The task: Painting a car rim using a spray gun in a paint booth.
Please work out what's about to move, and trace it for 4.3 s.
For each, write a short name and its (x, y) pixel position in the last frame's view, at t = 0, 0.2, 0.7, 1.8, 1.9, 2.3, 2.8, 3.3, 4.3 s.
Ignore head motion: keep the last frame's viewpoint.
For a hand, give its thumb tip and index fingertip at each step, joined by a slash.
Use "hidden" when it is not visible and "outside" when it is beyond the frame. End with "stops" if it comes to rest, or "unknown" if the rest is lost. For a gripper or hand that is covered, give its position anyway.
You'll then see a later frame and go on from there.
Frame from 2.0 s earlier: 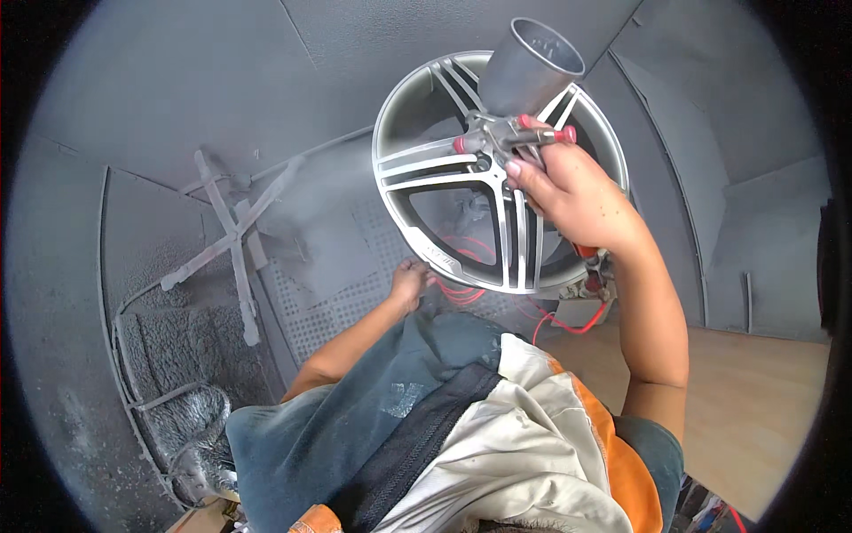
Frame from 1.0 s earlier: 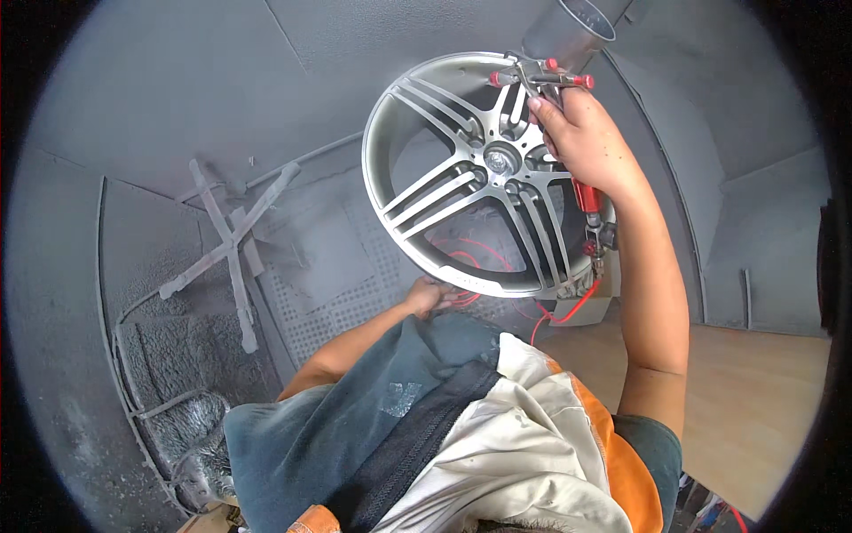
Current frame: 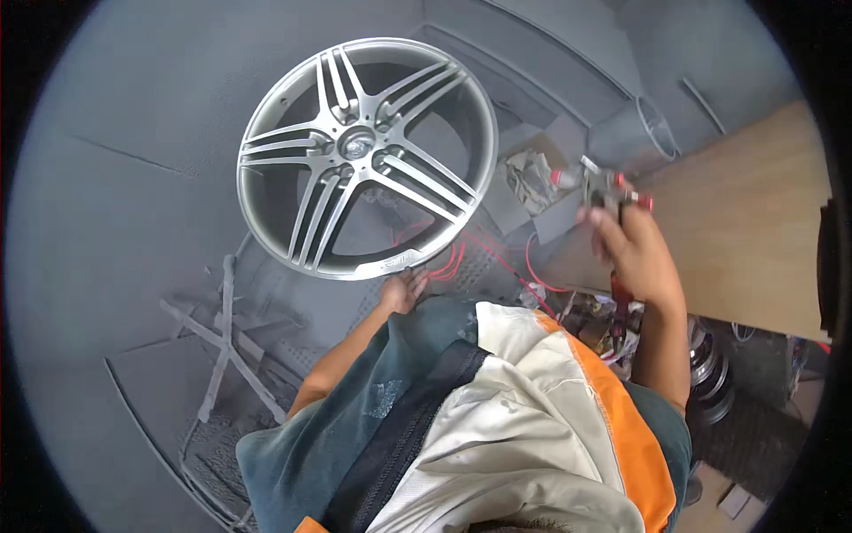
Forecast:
metal spray gun with paint cup: (610, 189) (593, 251) (623, 228) (622, 218) (622, 217) (620, 210) (616, 222) (603, 216) (470, 176)
left hand: (406, 268)/(414, 264) (383, 268)/(393, 267) (287, 231)/(299, 223) (288, 245)/(301, 236) (290, 247)/(303, 238) (304, 255)/(313, 251) (324, 267)/(332, 262) (360, 283)/(365, 275) (302, 255)/(306, 247)
right hand: (596, 209)/(591, 221) (590, 274)/(586, 277) (615, 247)/(614, 250) (604, 239)/(604, 254) (605, 238)/(604, 254) (602, 226)/(597, 242) (603, 232)/(590, 221) (590, 238)/(574, 229) (472, 220)/(480, 216)

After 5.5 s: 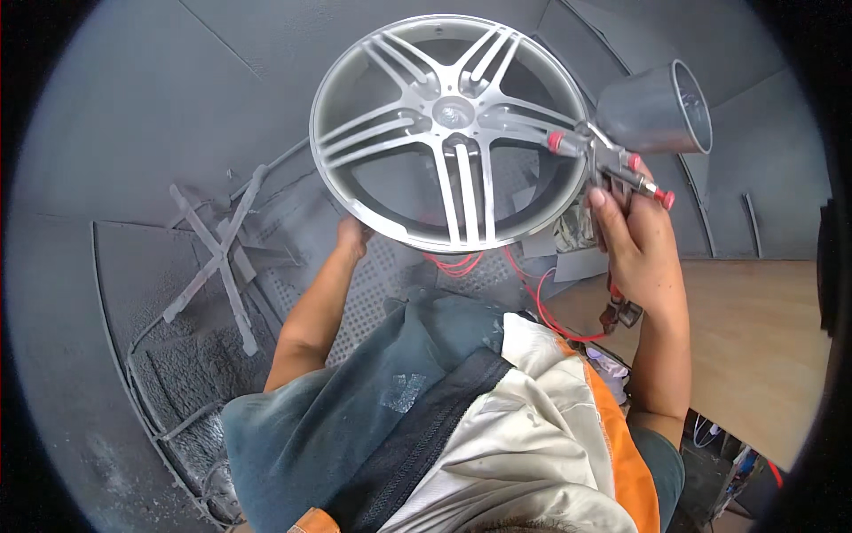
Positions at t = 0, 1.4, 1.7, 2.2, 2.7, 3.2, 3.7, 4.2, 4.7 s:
silver alloy car rim: (453, 128) (449, 126) (438, 121) (434, 123) (441, 124) (429, 118) (423, 115) (447, 122) (444, 120)
metal spray gun with paint cup: (612, 160) (616, 139) (613, 161) (664, 224) (658, 276) (650, 299) (660, 304) (664, 306) (608, 296)
left hand: (361, 212)/(371, 207) (393, 243)/(395, 237) (373, 227)/(375, 224) (370, 232)/(381, 231) (443, 251)/(449, 251) (391, 234)/(404, 235) (384, 227)/(396, 225) (469, 269)/(475, 259) (456, 258)/(454, 242)
right hand: (601, 200)/(602, 208) (600, 173)/(603, 176) (606, 189)/(612, 209) (647, 241)/(638, 258) (640, 290)/(628, 296) (641, 316)/(629, 321) (649, 318)/(636, 327) (650, 323)/(638, 329) (604, 323)/(601, 307)

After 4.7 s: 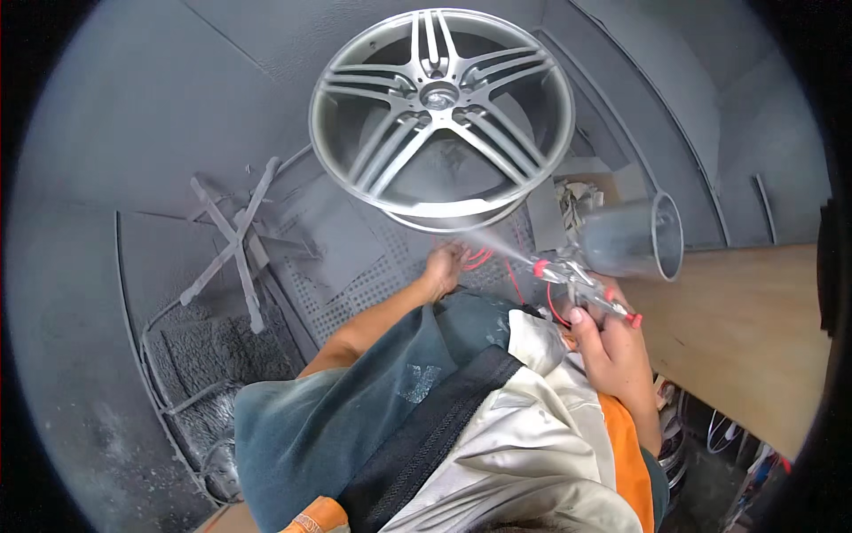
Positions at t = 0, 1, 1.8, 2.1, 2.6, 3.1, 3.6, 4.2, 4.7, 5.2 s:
metal spray gun with paint cup: (586, 282) (648, 95) (576, 279) (554, 270) (552, 273) (556, 280) (545, 278) stops
left hand: (459, 248)/(459, 233) (469, 249)/(477, 238) (389, 317)/(387, 310) (384, 315)/(388, 303) (463, 296)/(472, 286) (421, 287)/(416, 291) (418, 268)/(423, 264) (409, 231)/(410, 221) (446, 255)/(455, 252) (434, 253)/(441, 250)
right hand: (579, 310)/(580, 294) (632, 118)/(631, 134) (566, 287)/(562, 285) (543, 280)/(544, 277) (540, 282)/(542, 283) (541, 291)/(548, 281) (533, 290)/(542, 279) (531, 287)/(536, 287) (528, 285)/(535, 281) (530, 292)/(535, 292)

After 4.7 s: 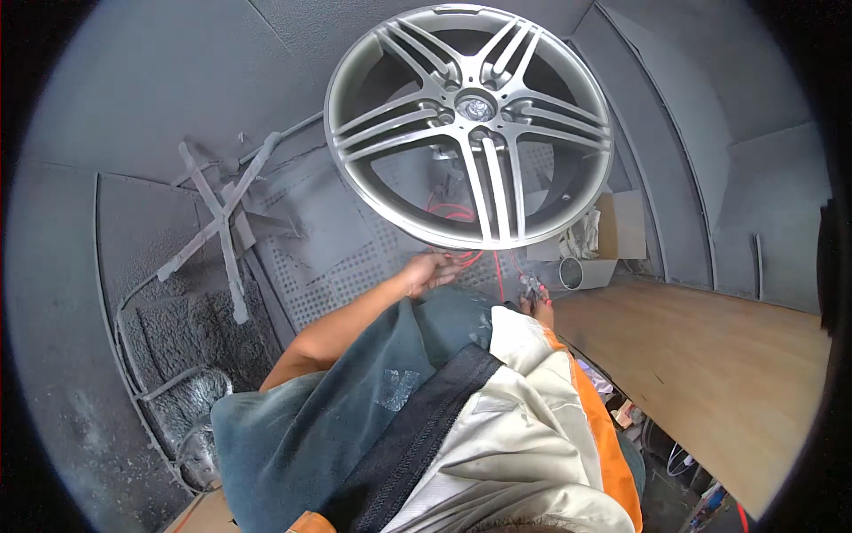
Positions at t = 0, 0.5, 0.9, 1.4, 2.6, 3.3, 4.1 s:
silver alloy car rim: (471, 120) (469, 123) (472, 123) (474, 123) (481, 124) (486, 122) (490, 122)
metal spray gun with paint cup: (537, 288) (537, 293) (536, 292) (535, 291) (540, 293) (679, 261) (668, 131)
left hand: (445, 259)/(453, 255) (432, 255)/(440, 251) (432, 255)/(440, 252) (432, 251)/(438, 249) (430, 250)/(434, 246) (423, 250)/(429, 250) (389, 209)/(395, 212)
right hand: (523, 297)/(529, 293) (523, 304)/(527, 303) (522, 303)/(528, 300) (522, 305)/(532, 295) (526, 306)/(532, 301) (661, 266)/(653, 262) (651, 163)/(644, 181)

